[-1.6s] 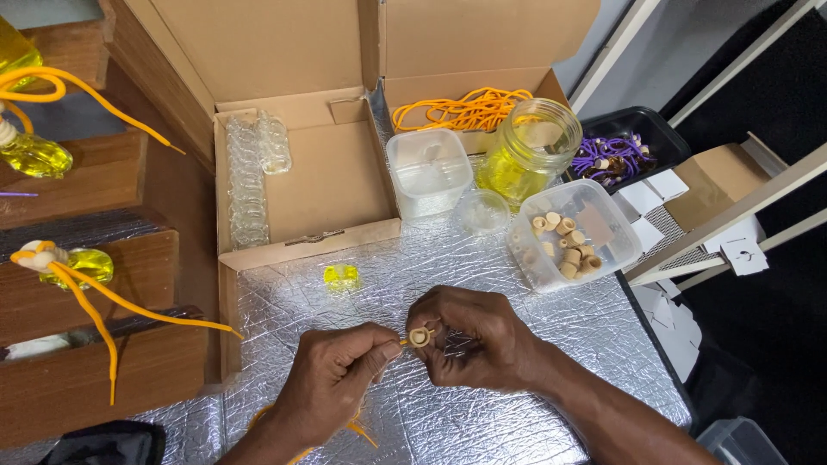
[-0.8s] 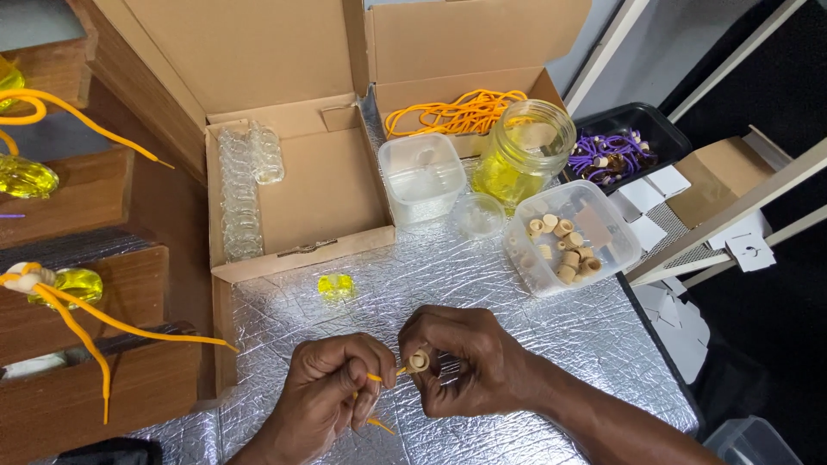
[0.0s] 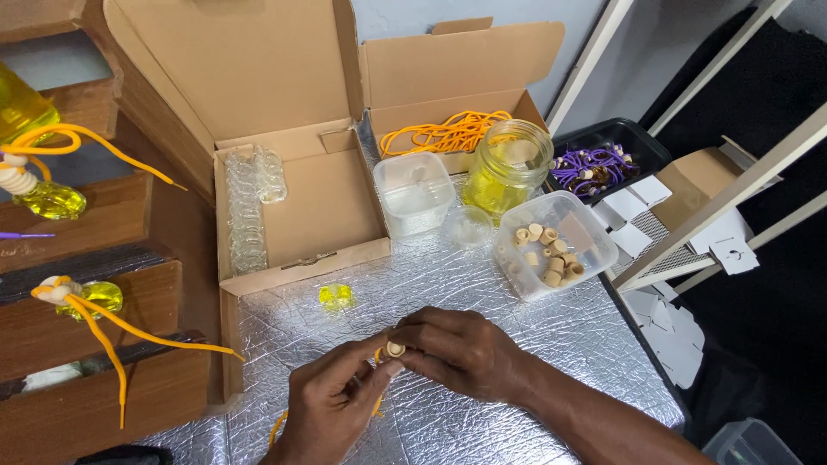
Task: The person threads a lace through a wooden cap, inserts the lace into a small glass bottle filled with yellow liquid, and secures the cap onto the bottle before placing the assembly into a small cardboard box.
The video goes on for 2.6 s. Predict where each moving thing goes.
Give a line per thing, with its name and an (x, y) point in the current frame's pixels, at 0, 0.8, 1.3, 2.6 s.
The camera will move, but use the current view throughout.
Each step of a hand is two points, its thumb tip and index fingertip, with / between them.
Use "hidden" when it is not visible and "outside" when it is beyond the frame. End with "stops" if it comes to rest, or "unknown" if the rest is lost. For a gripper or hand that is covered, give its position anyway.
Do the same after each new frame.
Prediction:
orange lace: (377, 400) (381, 414) (374, 399) outside
wooden cap: (395, 347) (383, 356) (380, 349) (374, 351)
left hand: (396, 367)/(388, 329) (391, 366)/(388, 352) (386, 361)/(380, 332) (383, 359)/(377, 335)
right hand: (399, 364)/(392, 342) (413, 338)/(397, 331) (399, 358)/(391, 346) outside

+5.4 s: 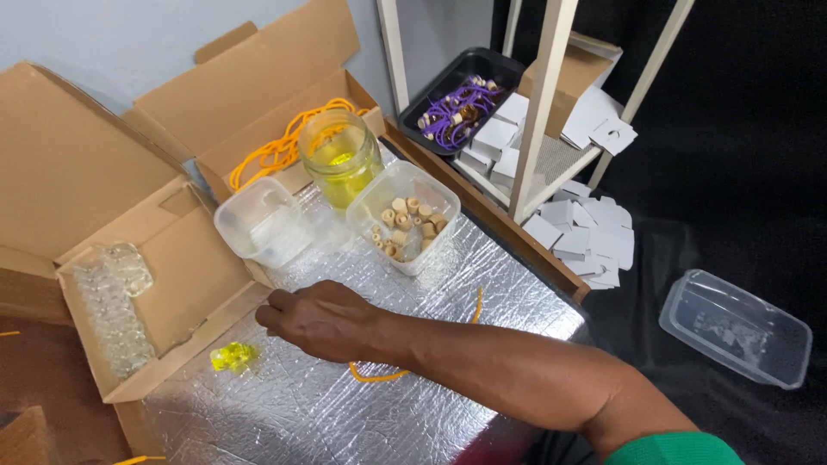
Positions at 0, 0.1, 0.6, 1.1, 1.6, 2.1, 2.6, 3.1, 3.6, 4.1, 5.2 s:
orange lace: (381, 377) (378, 368) (381, 382) (383, 395) (378, 399) (378, 398) (354, 395) (319, 432) (292, 433) (309, 423) outside
wooden cap: hidden hidden hidden hidden hidden (388, 237) (213, 402) (204, 394) (203, 394) (203, 393) (178, 409)
right hand: (272, 327)/(279, 318) (272, 322)/(282, 318) (273, 338)/(277, 334) (299, 355)/(284, 338) (295, 374)/(281, 340) (284, 335)/(286, 340) (255, 303)/(225, 306) (199, 348)/(207, 351) (179, 394)/(188, 394) (190, 395)/(205, 390) (187, 402)/(188, 402)

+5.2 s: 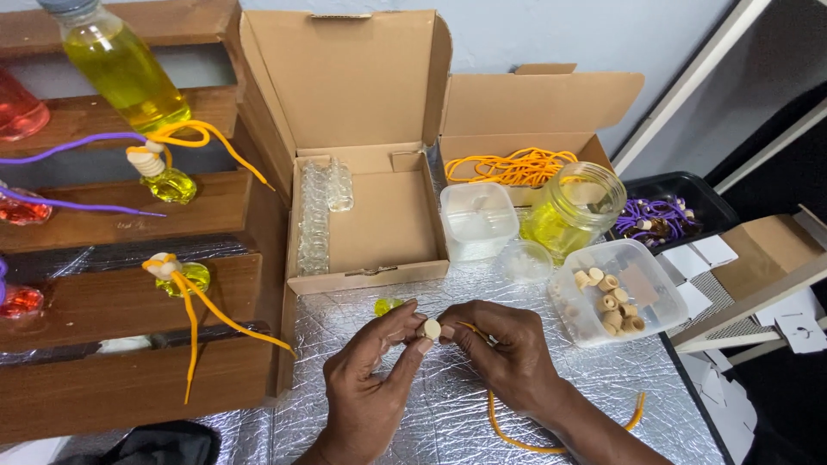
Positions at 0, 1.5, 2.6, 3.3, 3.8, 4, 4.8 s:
orange lace: (517, 444) (514, 464) (487, 353) (468, 329) (483, 397) (474, 391) (411, 334)
wooden cap: (430, 329) (431, 338) (461, 343) (509, 278) (441, 343) (431, 341) (360, 282)
left hand: (429, 346)/(410, 305) (419, 339)/(420, 333) (428, 360)/(429, 360) (416, 411)/(402, 426) (440, 354)/(439, 319) (431, 342)/(434, 326) (370, 288)/(360, 270)
right hand: (443, 329)/(437, 329) (433, 350)/(427, 333) (469, 353)/(460, 339) (502, 287)/(509, 275) (445, 365)/(449, 336) (441, 358)/(445, 339) (435, 362)/(434, 384)

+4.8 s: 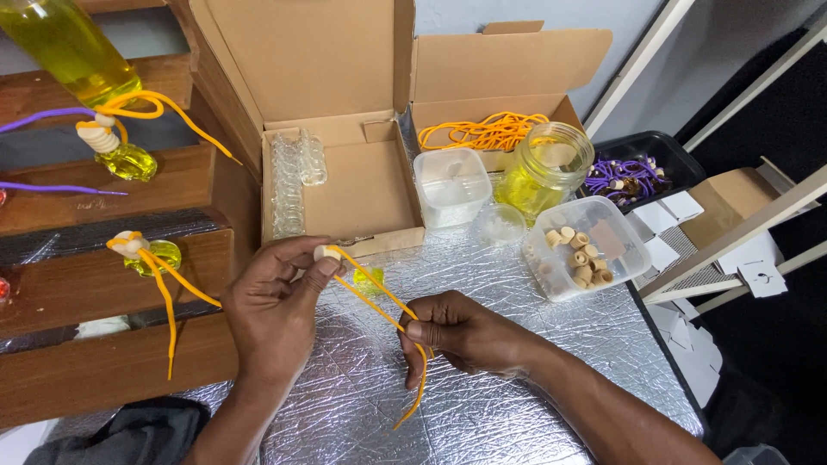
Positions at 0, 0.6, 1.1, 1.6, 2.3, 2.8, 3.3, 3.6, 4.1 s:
orange lace: (381, 304) (380, 305) (369, 255) (417, 330) (358, 291) (348, 294) (356, 293) (384, 349) (416, 339)
wooden cap: (326, 254) (332, 258) (299, 247) (377, 298) (298, 253) (277, 241) (279, 255) (297, 299) (321, 357)
left hand: (337, 260)/(325, 243) (339, 261)/(333, 242) (312, 253)/(305, 235) (388, 309)/(384, 283) (308, 251)/(296, 239) (288, 241)/(272, 230) (284, 252)/(283, 244) (353, 323)/(360, 290) (410, 354)/(414, 355)
right hand: (405, 329)/(407, 352) (408, 326)/(406, 352) (444, 279)/(442, 306) (422, 330)/(418, 317) (403, 321)/(405, 348) (396, 334)/(402, 363) (416, 326)/(413, 351) (417, 353)/(422, 373) (425, 338)/(443, 349)

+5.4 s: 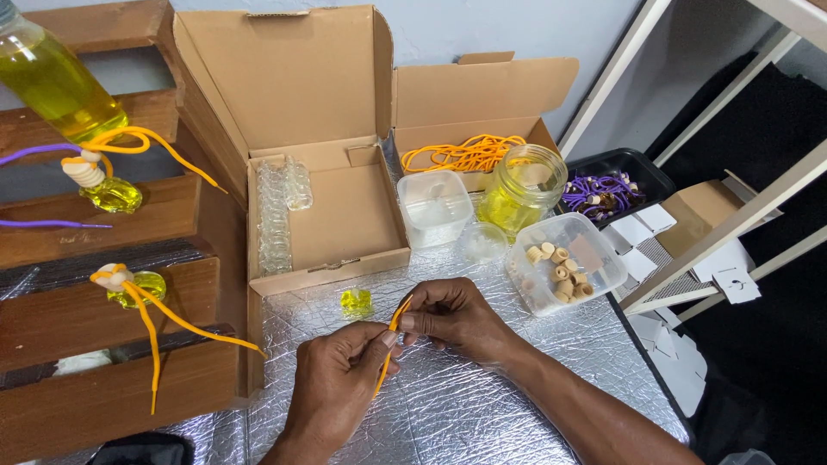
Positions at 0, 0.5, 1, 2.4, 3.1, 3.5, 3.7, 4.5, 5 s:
orange lace: (389, 342) (389, 341) (395, 337) (402, 322) (404, 377) (381, 380) (377, 380) (400, 381) (432, 375)
right hand: (399, 322)/(399, 322) (400, 313)/(398, 314) (393, 323)/(396, 327) (391, 327)/(381, 319) (377, 304)/(381, 305) (357, 324)/(362, 329) (361, 336)/(369, 339) (386, 340)/(417, 343) (412, 315)/(417, 310)

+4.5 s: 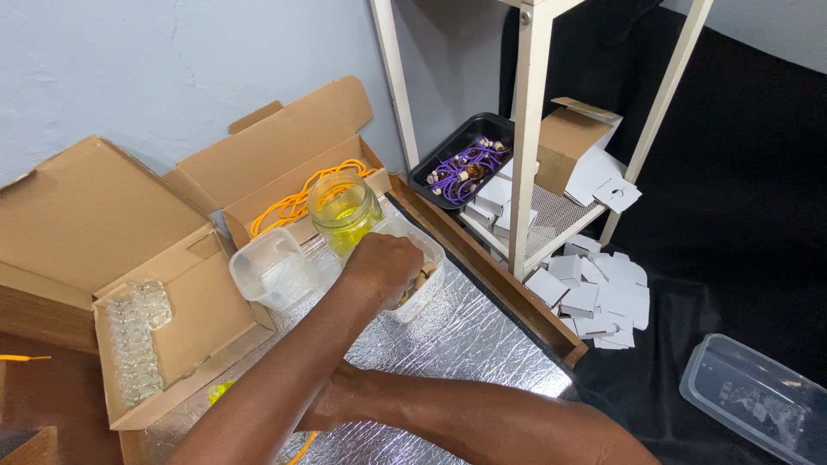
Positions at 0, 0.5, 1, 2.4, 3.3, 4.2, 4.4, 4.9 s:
orange lace: (304, 448) (299, 440) (249, 439) (257, 457) (248, 427) outside outside outside
wooden cap: hidden (267, 462) outside outside outside hidden hidden hidden
small wooden bead: hidden (257, 378) (233, 435) (234, 434) (219, 438) (228, 437) (227, 438) (224, 443)
left hand: (395, 305)/(407, 275) (245, 376)/(265, 364) (233, 445)/(229, 425) (236, 441)/(233, 426) (223, 433)/(222, 432) outside outside outside
right hand: (282, 413)/(307, 404) (261, 391)/(263, 384) (240, 418)/(224, 430) (240, 427)/(229, 435) (211, 454)/(207, 433) (223, 447)/(218, 441) (224, 446)/(218, 441) (222, 451)/(215, 456)

